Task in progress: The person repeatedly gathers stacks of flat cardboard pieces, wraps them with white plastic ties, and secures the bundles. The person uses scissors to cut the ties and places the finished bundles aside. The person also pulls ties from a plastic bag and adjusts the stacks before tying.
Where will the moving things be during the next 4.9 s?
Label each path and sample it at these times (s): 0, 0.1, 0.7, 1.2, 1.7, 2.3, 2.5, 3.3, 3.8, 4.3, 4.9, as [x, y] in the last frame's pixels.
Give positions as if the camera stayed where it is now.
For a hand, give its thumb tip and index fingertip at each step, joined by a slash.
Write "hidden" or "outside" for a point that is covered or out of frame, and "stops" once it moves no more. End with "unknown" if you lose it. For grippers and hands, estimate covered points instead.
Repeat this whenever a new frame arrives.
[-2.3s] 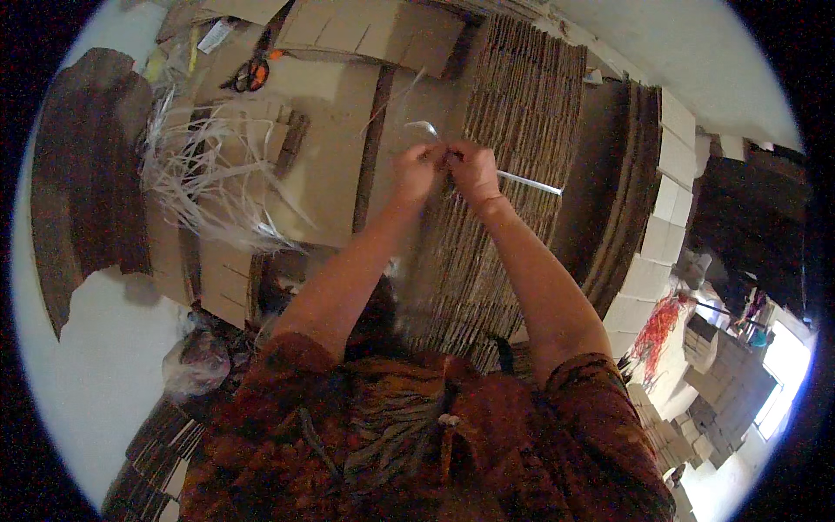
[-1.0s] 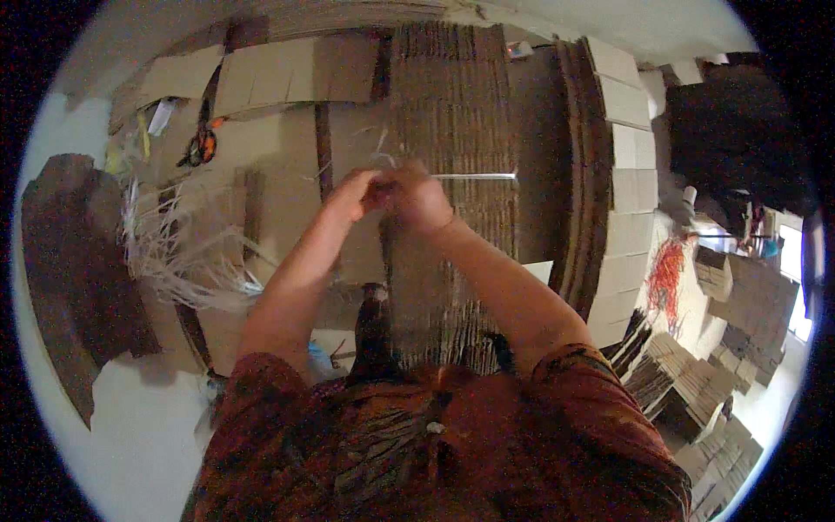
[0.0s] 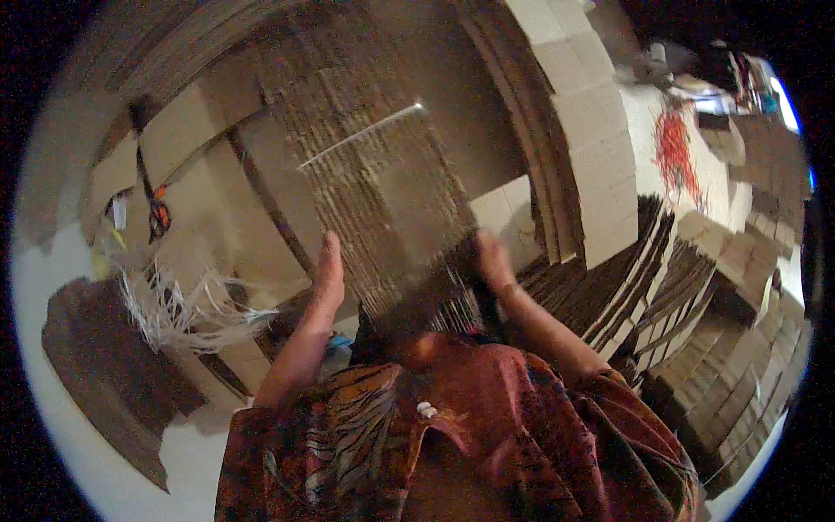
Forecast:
stack of flat cardboard pieces: [378, 170] [367, 164] [358, 172] [429, 151] [447, 141] [405, 139] [405, 139] [405, 139] [405, 139] [419, 138] [401, 147]
white plastic tie: [361, 133] [355, 129] [331, 116] [391, 90] [401, 90] [387, 95] [387, 95] [387, 95] [387, 95] [388, 89] [401, 115]
white plastic tie: hidden hidden hidden hidden [267, 313] [320, 323] [305, 304] [440, 212] [389, 256] [318, 228] hidden
left hand: [333, 227]/[320, 229] [328, 227]/[326, 228] [312, 214]/[314, 214] [322, 252]/[305, 239] [306, 290]/[304, 287] [274, 362]/[281, 354] [207, 350]/[207, 344] [399, 299]/[391, 234] [331, 276]/[338, 277] [320, 233]/[319, 227] [326, 202]/[330, 201]
right hand: [475, 229]/[484, 223] [441, 246]/[450, 236] [420, 258]/[431, 238] [494, 191]/[510, 181] [509, 184]/[528, 168] [393, 237]/[372, 242] [402, 231]/[383, 232] [389, 257]/[377, 250] [485, 194]/[468, 181] [501, 136]/[512, 127] [491, 182]/[480, 191]

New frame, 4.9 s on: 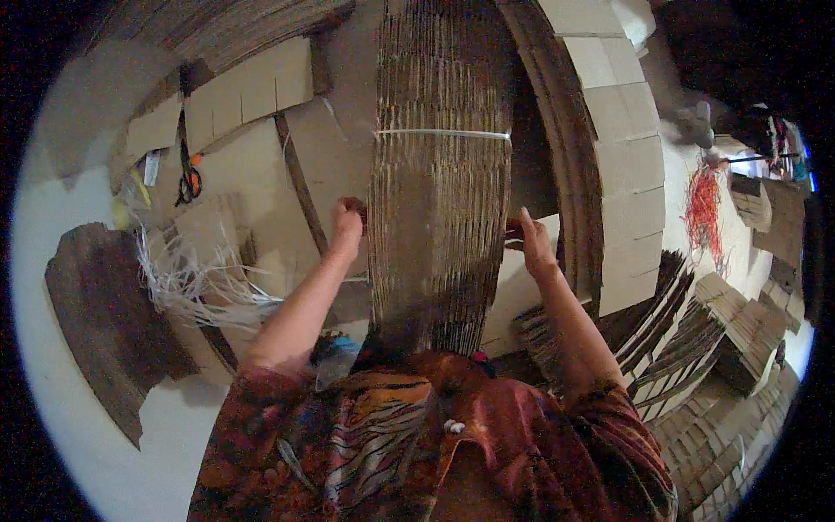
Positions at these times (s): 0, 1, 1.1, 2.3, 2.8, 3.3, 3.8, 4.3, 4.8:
white plastic tie: [441, 132] [433, 101] [434, 101] [426, 124] stops
white plastic tie: hidden hidden hidden [541, 172] [529, 169] [464, 205] [451, 202] [450, 197] [418, 209]
left hand: [355, 205]/[359, 206] [346, 210]/[354, 213] [345, 210]/[354, 213] [356, 175]/[352, 159] [486, 237]/[500, 193] [396, 236]/[375, 215] [373, 230]/[353, 210] [365, 212]/[367, 212] [299, 201]/[316, 201]
right hand: [520, 212]/[507, 220] [506, 205]/[494, 205] [505, 205]/[494, 205] [533, 176]/[527, 175] [525, 180]/[515, 184] [395, 201]/[391, 198] [367, 227]/[360, 220] [371, 197]/[373, 199] [375, 215]/[371, 208]

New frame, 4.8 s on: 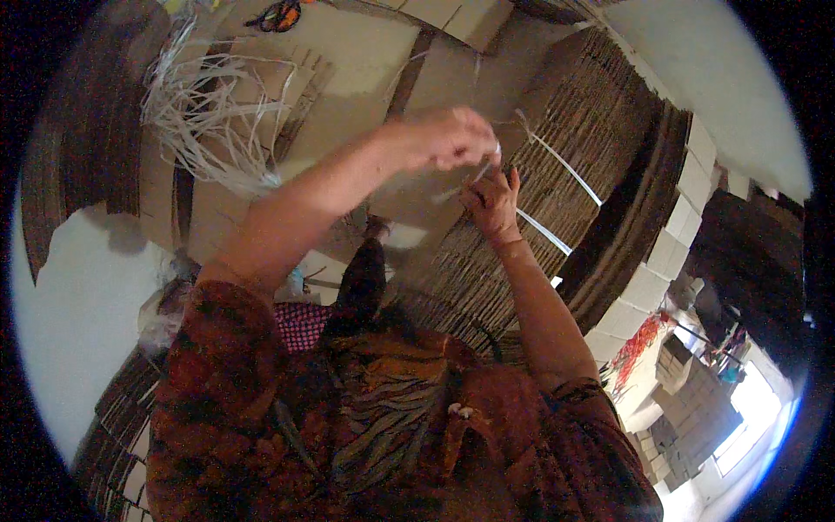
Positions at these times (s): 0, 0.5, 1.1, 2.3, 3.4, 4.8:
left hand: [485, 146]/[486, 155] [458, 176]/[463, 172] [443, 174]/[443, 169] [488, 195]/[484, 192] [471, 178]/[467, 177] [488, 175]/[481, 180]
right hand: [469, 191]/[470, 182] [465, 195]/[465, 186] [480, 192]/[477, 185] [574, 103]/[603, 84] [516, 181]/[507, 194] [487, 193]/[484, 185]

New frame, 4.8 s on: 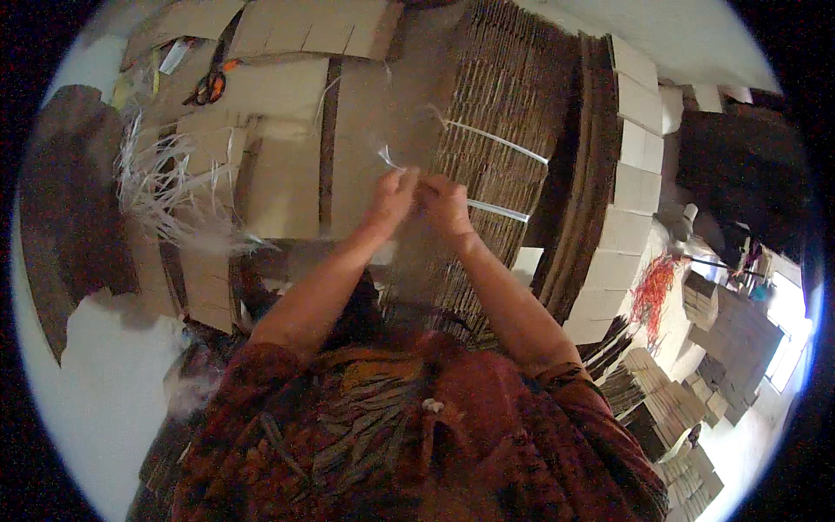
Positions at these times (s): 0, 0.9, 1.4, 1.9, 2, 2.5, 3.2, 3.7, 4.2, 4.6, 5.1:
stack of flat cardboard pieces: [485, 176] [485, 176] [485, 176] [485, 176] [485, 176] [485, 176] [485, 176] [481, 155] [488, 152] stops
white plastic tie: [497, 138] [497, 138] [497, 138] [497, 138] [497, 138] [497, 138] [497, 138] [501, 119] stops
white plastic tie: [491, 207] [498, 210] [496, 209] [491, 206] [495, 208] [493, 207] [469, 201] [474, 184] [465, 179] stops
left hand: [414, 171]/[413, 178] [414, 186]/[413, 187] [417, 180]/[419, 181] [416, 188]/[418, 182] [418, 188]/[420, 183] [415, 189]/[418, 189] [386, 157]/[380, 146] [451, 141]/[427, 130] [288, 135]/[291, 134] [223, 111]/[224, 112] [223, 99]/[220, 107]
right hand: [419, 187]/[415, 181] [420, 182]/[419, 186] [425, 184]/[427, 173] [423, 189]/[425, 180] [423, 192]/[423, 182] [423, 202]/[425, 194] [524, 175]/[537, 171] [530, 163]/[530, 167] [508, 139]/[537, 123] [511, 150]/[534, 132] [519, 160]/[545, 141]

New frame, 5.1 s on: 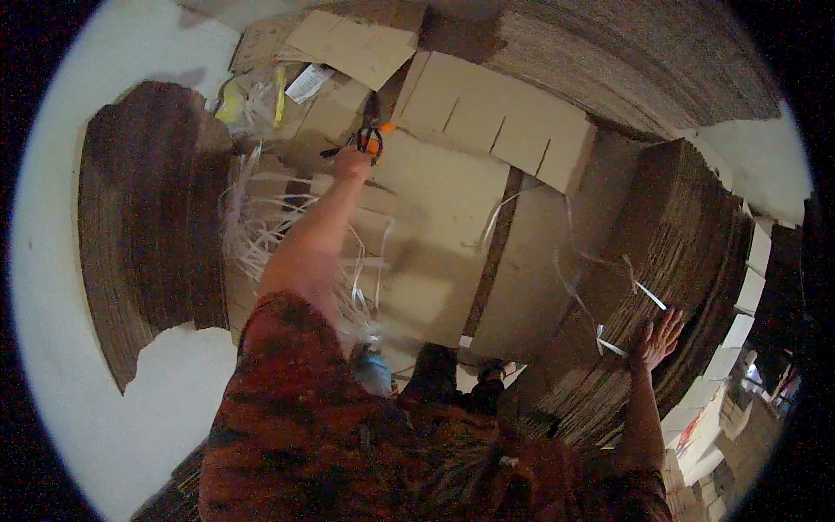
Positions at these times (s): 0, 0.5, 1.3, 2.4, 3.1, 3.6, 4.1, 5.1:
black-handled scissors: [369, 137] [543, 311] [591, 426] [621, 368] [621, 337] [592, 333] [557, 301] [564, 275]
white plastic tie offcuts: hidden hidden hidden hidden hidden [508, 264] [476, 209] [546, 311]
left hand: [365, 155]/[359, 163] [502, 332]/[505, 326] [561, 315]/[560, 307] [580, 265]/[578, 261] [575, 268]/[570, 266] [527, 204]/[521, 204] [448, 2]/outside [552, 327]/[556, 315]
right hand: [650, 320]/[674, 307] [616, 335]/[641, 317] [578, 415]/[567, 402] [615, 344]/[587, 342] [622, 302]/[596, 310] [580, 311]/[571, 316] [549, 295]/[545, 293] [548, 336]/[540, 323]

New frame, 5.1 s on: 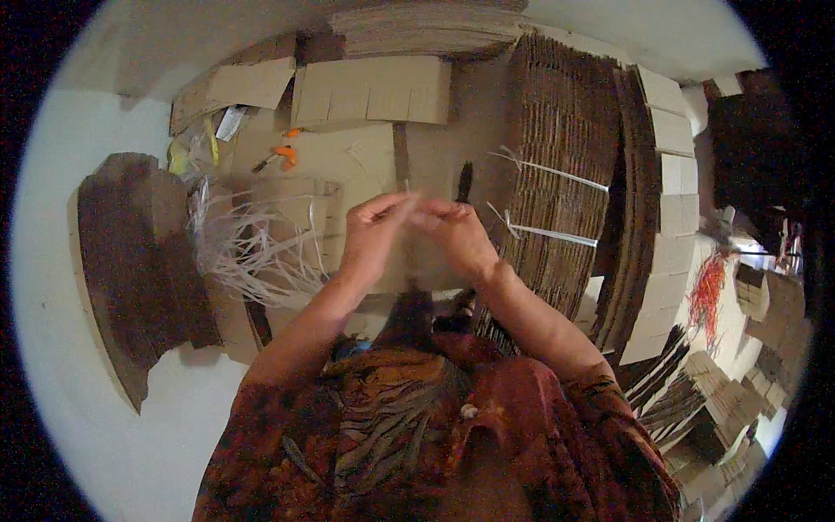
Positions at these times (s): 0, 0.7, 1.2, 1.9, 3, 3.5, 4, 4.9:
white plastic tie offcuts: [408, 196] [497, 260] [543, 262] [536, 315] [551, 322] [545, 310] [553, 314] [573, 319]
left hand: [415, 205]/[420, 198] [410, 209]/[491, 165] [524, 271]/[529, 258] [532, 309]/[523, 298] [541, 325]/[550, 320] [538, 317]/[534, 308] [546, 322]/[546, 318] [560, 315]/[566, 307]
right hand: [419, 216]/[414, 211] [502, 265]/[491, 271] [543, 272]/[532, 272] [554, 322]/[549, 323] [556, 317]/[547, 319] [564, 307]/[555, 310] [560, 328]/[563, 319] [579, 326]/[586, 326]

